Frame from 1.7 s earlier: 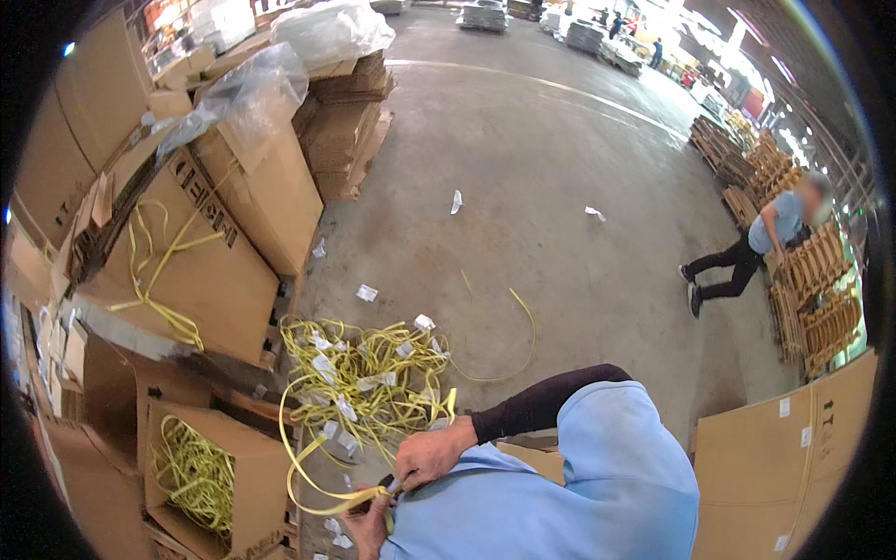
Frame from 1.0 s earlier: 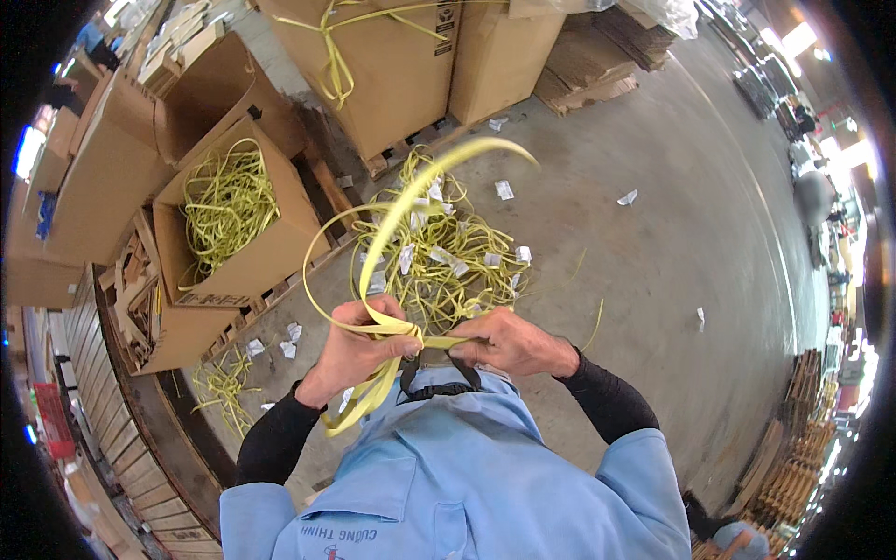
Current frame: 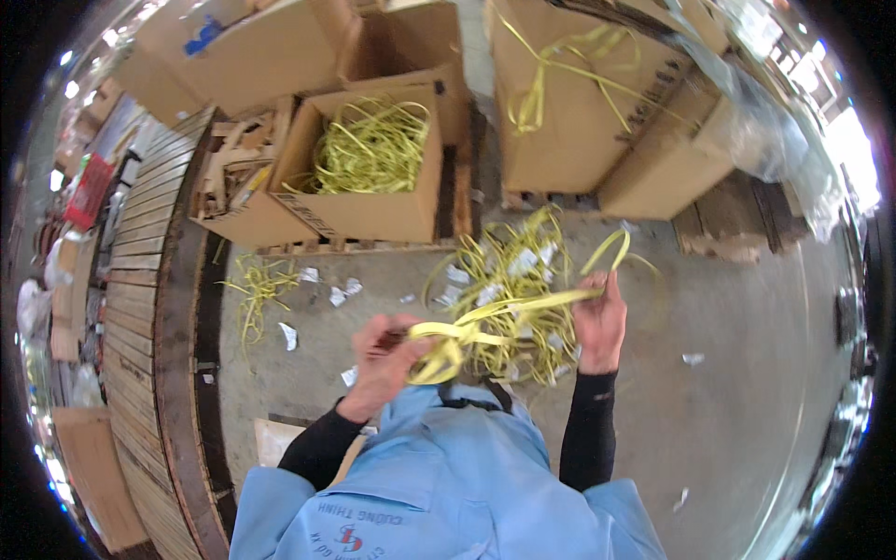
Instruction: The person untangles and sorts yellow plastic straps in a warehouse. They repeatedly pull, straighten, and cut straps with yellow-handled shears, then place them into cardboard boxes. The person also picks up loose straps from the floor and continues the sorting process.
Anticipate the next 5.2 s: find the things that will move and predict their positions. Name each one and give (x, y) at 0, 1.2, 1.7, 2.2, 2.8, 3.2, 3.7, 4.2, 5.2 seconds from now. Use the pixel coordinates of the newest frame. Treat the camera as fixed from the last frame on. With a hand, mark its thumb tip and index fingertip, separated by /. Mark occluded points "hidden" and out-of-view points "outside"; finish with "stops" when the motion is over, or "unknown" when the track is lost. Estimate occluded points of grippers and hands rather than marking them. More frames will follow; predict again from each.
yellow plastic strap: (476, 325) (250, 259) (636, 348) (525, 228) (464, 248) (362, 202) (457, 267) (384, 254) (343, 248)
right hand: (615, 275)/(607, 276) (501, 302)/(494, 292) (804, 253)/(801, 244) (629, 286)/(625, 266) (492, 273)/(498, 258) (636, 278)/(645, 275) (458, 274)/(467, 256) (649, 328)/(656, 326) (597, 361)/(605, 357)

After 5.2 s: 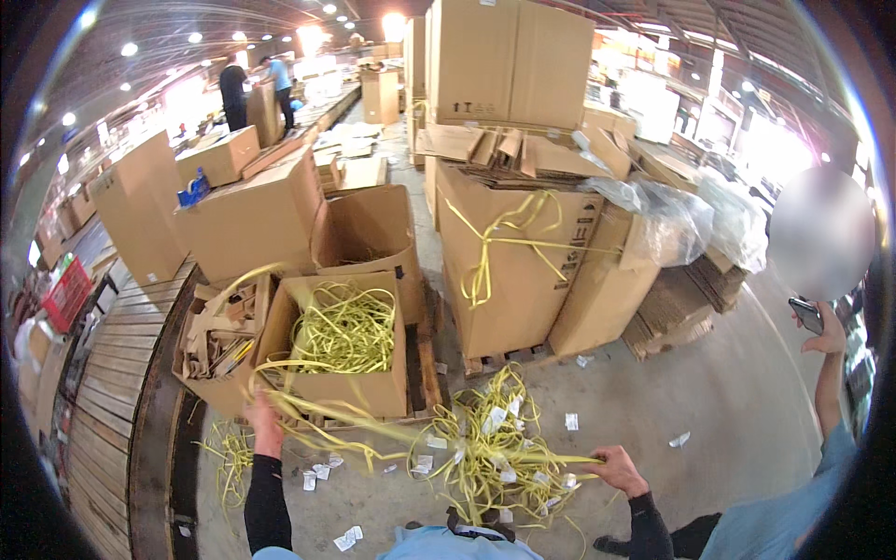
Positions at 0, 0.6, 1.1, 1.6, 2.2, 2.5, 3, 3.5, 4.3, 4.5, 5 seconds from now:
yellow plastic strap: (350, 417) (462, 449) (324, 426) (283, 384) (360, 407) (442, 428) (409, 325) (308, 191) (314, 290) (330, 342) (349, 355)
left hand: (264, 389)/(265, 393) (449, 473)/(447, 465) (272, 406)/(265, 401) (207, 368)/(201, 367) (324, 399)/(319, 388) (436, 447)/(434, 430) (385, 334)/(380, 318) (262, 132)/(260, 131) (307, 310)/(302, 309) (316, 368)/(305, 365) (357, 486)/(346, 477)
right hand: (580, 466)/(587, 462) (437, 490)/(444, 479) (509, 467)/(515, 455) (555, 422)/(562, 413) (491, 461)/(494, 455) (436, 443)/(435, 430) (515, 402)/(512, 395) (507, 407)/(507, 405) (452, 403)/(457, 404) (453, 428)/(460, 428) (465, 472)/(471, 476)

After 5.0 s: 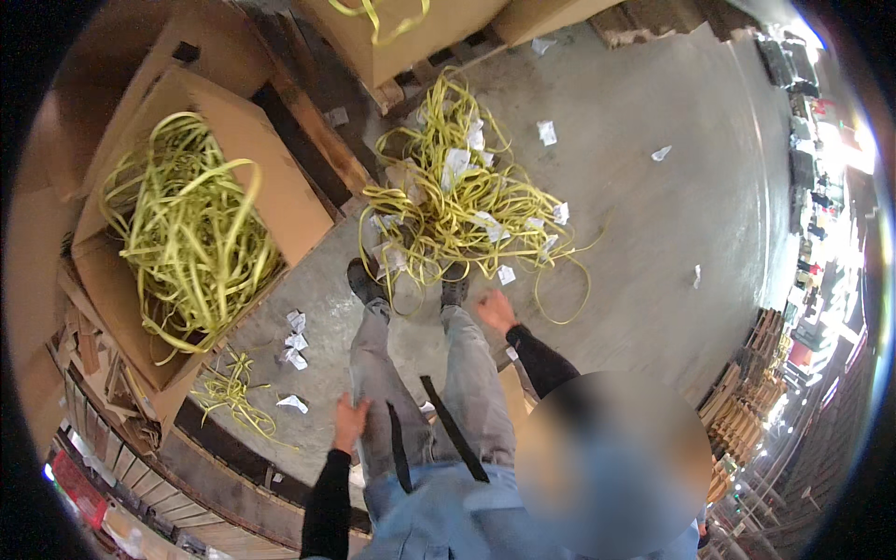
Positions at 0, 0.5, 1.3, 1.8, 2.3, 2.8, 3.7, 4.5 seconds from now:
yellow plastic strap: hidden (427, 263) (447, 307) (457, 399) (406, 480) (493, 547) (538, 550) (530, 448)
white paper label: hidden hidden (403, 341) (443, 459) (251, 519) hidden hidden hidden
left hand: (366, 399)/(345, 390) (401, 400)/(370, 394) (415, 341)/(407, 331) (452, 447)/(445, 453) (268, 512)/(270, 512) (440, 468)/(393, 457) (226, 511)/(214, 510) (271, 518)/(270, 503)
right hand: (472, 304)/(478, 299) (445, 291)/(442, 276) (518, 449)/(498, 426) (465, 461)/(458, 452) (514, 487)/(516, 475) (546, 553)/(544, 543) (854, 313)/(854, 308) (715, 362)/(710, 350)

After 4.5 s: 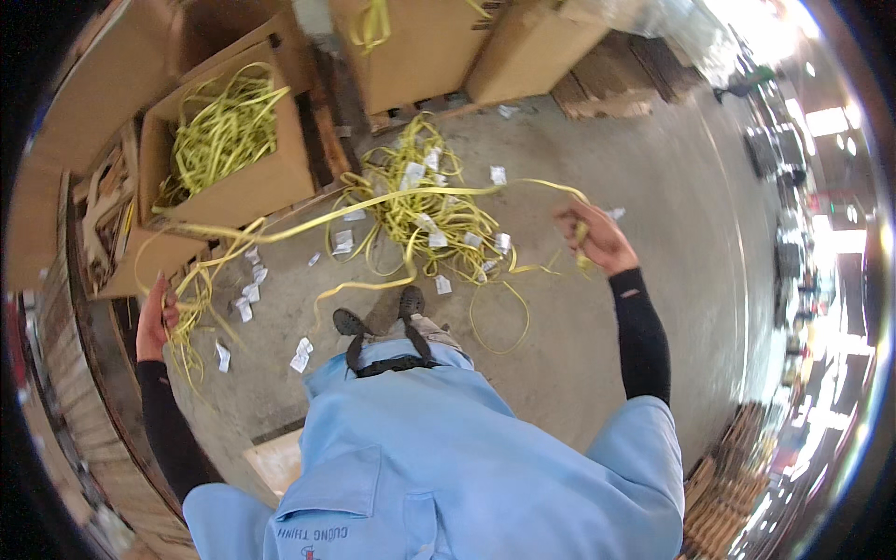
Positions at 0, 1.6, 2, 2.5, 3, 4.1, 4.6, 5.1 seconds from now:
yellow plastic strap: (357, 207) (231, 253) (231, 331) (220, 279) (210, 335) (235, 345) (167, 360) (121, 338)
left hand: (158, 276)/(164, 280) (59, 337)/(60, 332) unknown
right hand: (573, 223)/(566, 216) (502, 242)/(502, 240) (633, 276)/(630, 277) (442, 208)/(451, 146) (232, 338)/(195, 307) (257, 361)/(240, 343) (197, 336)/(187, 325) (110, 313)/(110, 311)

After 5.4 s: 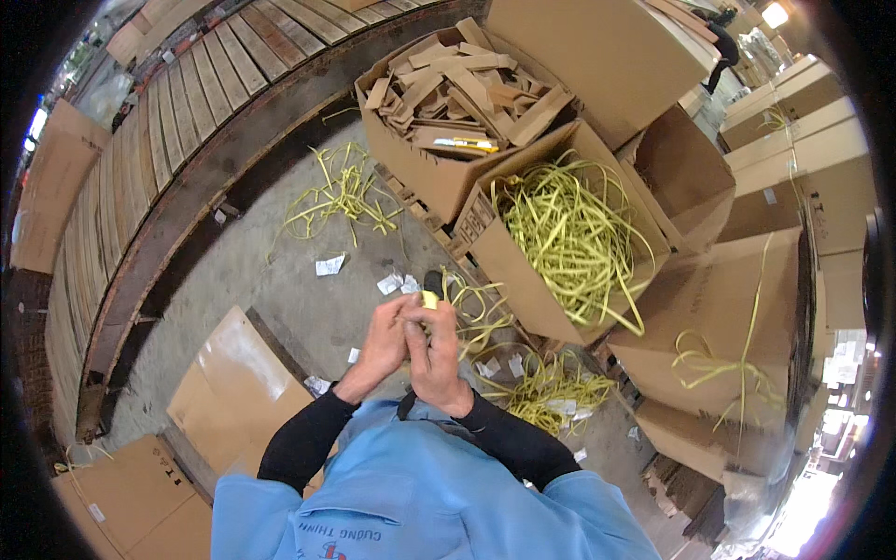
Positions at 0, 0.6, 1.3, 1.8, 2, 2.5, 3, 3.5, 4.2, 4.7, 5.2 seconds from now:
yellow plastic strap: (448, 301) (383, 156) (354, 163) (349, 167) (339, 250) (341, 188) (375, 187) (406, 175) (412, 206) (366, 207) (488, 159)
yellow-handled cutter: (468, 144) (455, 157) (388, 164) (397, 168) (548, 91) (412, 190) (420, 219) (444, 167) (508, 166) (401, 260) (517, 198)
short knotted yellow strap piece: hidden hidden hidden hidden hidden hidden hidden hidden (386, 181) (320, 126) (296, 143)
left hand: (419, 298)/(425, 315) (365, 148)/(361, 162) (331, 159)/(335, 160) (336, 170)/(335, 176) (287, 218)/(294, 221) (315, 182)/(316, 187) (357, 168)/(357, 173) (388, 158)/(387, 161) (369, 187)/(361, 189) (297, 132)/(309, 133) (306, 149)/(278, 139)
right hand: (407, 324)/(412, 311) (472, 166)/(467, 149) (384, 173)/(376, 144) (392, 180)/(385, 147) (502, 106)/(504, 95) (400, 196)/(400, 178) (394, 233)/(388, 228) (425, 174)/(429, 158) (502, 145)/(508, 139) (399, 273)/(395, 271) (492, 183)/(506, 189)

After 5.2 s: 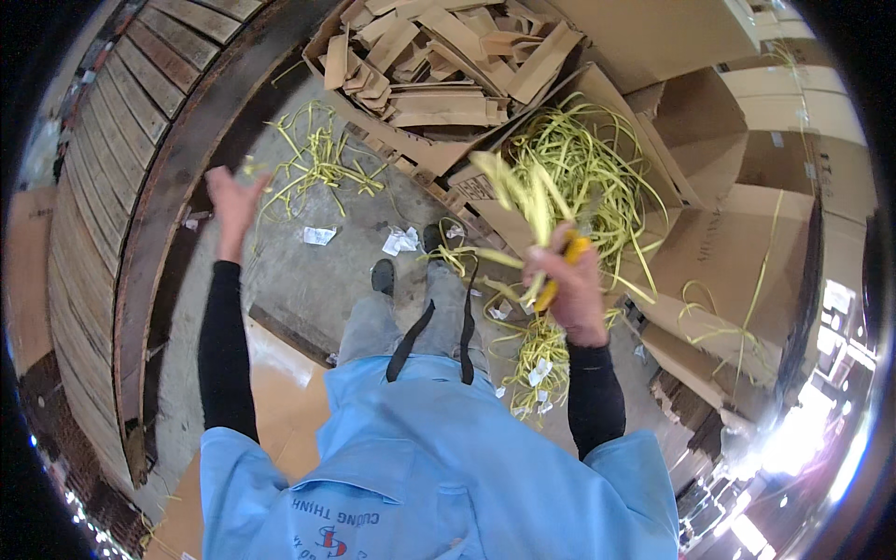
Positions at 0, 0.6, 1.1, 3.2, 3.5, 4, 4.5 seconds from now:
yellow plastic strap: (525, 210) (618, 381) (563, 394) (622, 452) (556, 453) (506, 468) (502, 472)
yellow-handled cutter: (563, 266) hidden (712, 551) (680, 402) (668, 390) (649, 435) (579, 465)
left hand: (267, 175)/(228, 170) (477, 284)/(467, 255) (434, 300)/(421, 255) unknown

